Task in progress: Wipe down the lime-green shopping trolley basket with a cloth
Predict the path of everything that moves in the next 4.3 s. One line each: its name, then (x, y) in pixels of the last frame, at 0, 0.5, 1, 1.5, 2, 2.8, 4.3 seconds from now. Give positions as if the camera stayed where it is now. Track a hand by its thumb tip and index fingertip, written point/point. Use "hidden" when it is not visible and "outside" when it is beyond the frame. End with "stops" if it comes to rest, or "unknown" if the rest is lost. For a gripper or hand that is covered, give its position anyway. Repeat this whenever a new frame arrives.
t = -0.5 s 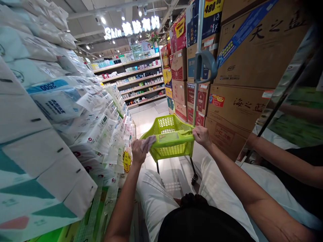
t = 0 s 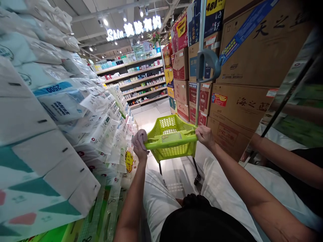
pale pink cloth: (140, 138) (165, 142) (153, 135) (160, 142) (161, 147) (149, 149) (146, 148)
left hand: (137, 141)/(139, 135) (164, 145)/(162, 141) (153, 134)/(151, 132) (169, 140)/(166, 134) (160, 145)/(156, 145) (152, 146)/(145, 147) (150, 145)/(146, 145)
right hand: (196, 131)/(197, 137) (200, 130)/(201, 136) (193, 130)/(194, 135) (187, 132)/(190, 136) (183, 136)/(187, 140) (185, 135)/(190, 139) (190, 133)/(193, 138)

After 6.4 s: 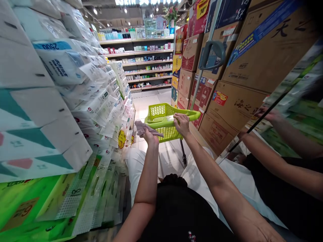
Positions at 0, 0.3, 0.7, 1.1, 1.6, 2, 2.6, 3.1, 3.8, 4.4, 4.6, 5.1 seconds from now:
pale pink cloth: (142, 128) (158, 124) (156, 124) (149, 127) (154, 126) (153, 129) (157, 123) (161, 127) (160, 126) (159, 124) (158, 124) (168, 130)
left hand: (143, 126)/(144, 126) (159, 125)/(157, 121) (158, 125)/(154, 122) (148, 124)/(146, 122) (154, 126)/(152, 123) (155, 128)/(154, 127) (156, 123)/(153, 122) (159, 124)/(157, 123) (158, 124)/(161, 123) (156, 119)/(158, 123) (156, 118)/(158, 123) (167, 125)/(167, 130)
right hand: (174, 119)/(172, 116) (180, 119)/(177, 118) (183, 118)/(179, 118) (182, 119)/(178, 119) (188, 118)/(184, 118) (190, 118)/(186, 119) (190, 118)/(186, 119) (191, 119)/(186, 119) (192, 119)/(187, 119) (192, 119)/(187, 119) (182, 126)/(179, 123) (182, 130)/(177, 130)

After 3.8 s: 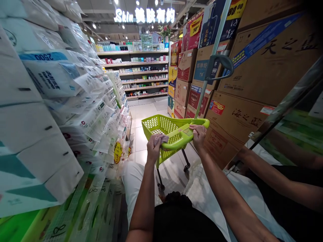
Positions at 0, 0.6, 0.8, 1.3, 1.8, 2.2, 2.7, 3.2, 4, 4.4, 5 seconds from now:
pale pink cloth: (161, 138) (160, 136) (159, 136) (171, 143) (152, 134) (173, 142) (149, 136) (166, 141) (156, 145) (155, 143) (165, 155)
left hand: (160, 137)/(163, 135) (157, 131)/(159, 134) (156, 130)/(158, 134) (170, 137)/(169, 143) (149, 130)/(151, 134) (171, 138)/(171, 139) (150, 132)/(150, 134) (166, 139)/(166, 139) (159, 147)/(156, 144) (157, 145)/(153, 142) (167, 157)/(166, 155)
right hand: (194, 130)/(189, 130) (194, 130)/(189, 130) (185, 138)/(181, 135) (185, 143)/(180, 142) (183, 139)/(178, 139) (192, 137)/(186, 140) (195, 135)/(189, 138) (200, 135)/(193, 139) (194, 135)/(188, 138) stops

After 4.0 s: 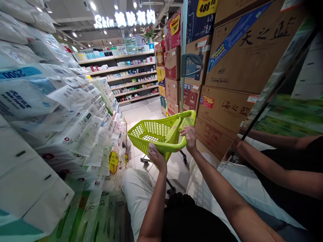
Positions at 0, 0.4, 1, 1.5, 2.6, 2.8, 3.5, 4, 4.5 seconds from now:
pale pink cloth: (152, 149) (151, 148) (163, 159) (163, 161) (162, 161) (160, 153) (160, 156) stops
left hand: (155, 151)/(152, 148) (153, 149)/(149, 147) (165, 160)/(164, 158) (165, 164)/(165, 160) (164, 163)/(164, 160) (164, 157)/(164, 155) (163, 159)/(163, 157) stops
right hand: (187, 135)/(182, 138) (188, 135)/(182, 139) (188, 135)/(182, 138) (188, 134)/(182, 138) (180, 136)/(177, 140) (167, 145)/(168, 147) (164, 140)/(161, 137) (164, 140)/(163, 141) (165, 140)/(164, 143)

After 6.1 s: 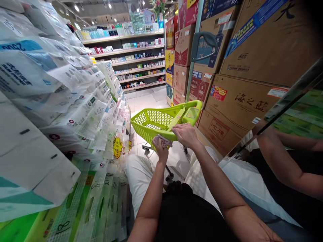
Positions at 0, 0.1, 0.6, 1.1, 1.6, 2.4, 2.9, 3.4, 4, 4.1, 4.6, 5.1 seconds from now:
pale pink cloth: (161, 141) (162, 148) (160, 143) (165, 137) (164, 132) (164, 136) (165, 135) (164, 138) (162, 136) (160, 131) (157, 129) (164, 130)
left hand: (164, 146)/(164, 146) (164, 150)/(164, 149) (161, 143)/(161, 143) (167, 139)/(167, 138) (165, 136)/(164, 135) (165, 138)/(165, 136) (166, 137)/(166, 135) (165, 140)/(164, 137) (162, 138)/(162, 136) (161, 136)/(161, 132) (158, 132)/(160, 127) (161, 134)/(163, 127)
right hand: (172, 130)/(172, 134) (172, 130)/(172, 134) (174, 128)/(174, 132) (177, 121)/(180, 126) (176, 121)/(180, 125) (169, 121)/(175, 123) (169, 120)/(175, 124) (168, 120)/(175, 124) (171, 121)/(177, 123) (172, 121)/(178, 123) (183, 119)/(187, 122) (184, 119)/(186, 122)

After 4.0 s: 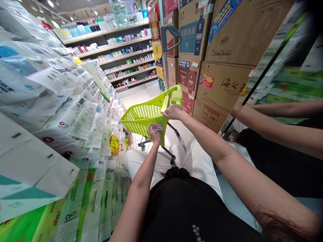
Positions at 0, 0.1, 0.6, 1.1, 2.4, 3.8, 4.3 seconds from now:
pale pink cloth: (155, 128) (153, 123) (150, 122) (156, 122) (142, 128) (124, 135) (129, 132)
left hand: (155, 130)/(156, 128) (154, 128)/(153, 124) (151, 125)/(153, 119) (154, 127)/(155, 119) (143, 133)/(142, 124) (129, 138)/(123, 132) (133, 135)/(130, 132)
right hand: (160, 112)/(167, 114) (162, 112)/(169, 114) (172, 110)/(177, 112) (173, 109)/(176, 112) (176, 109)/(179, 111) stops

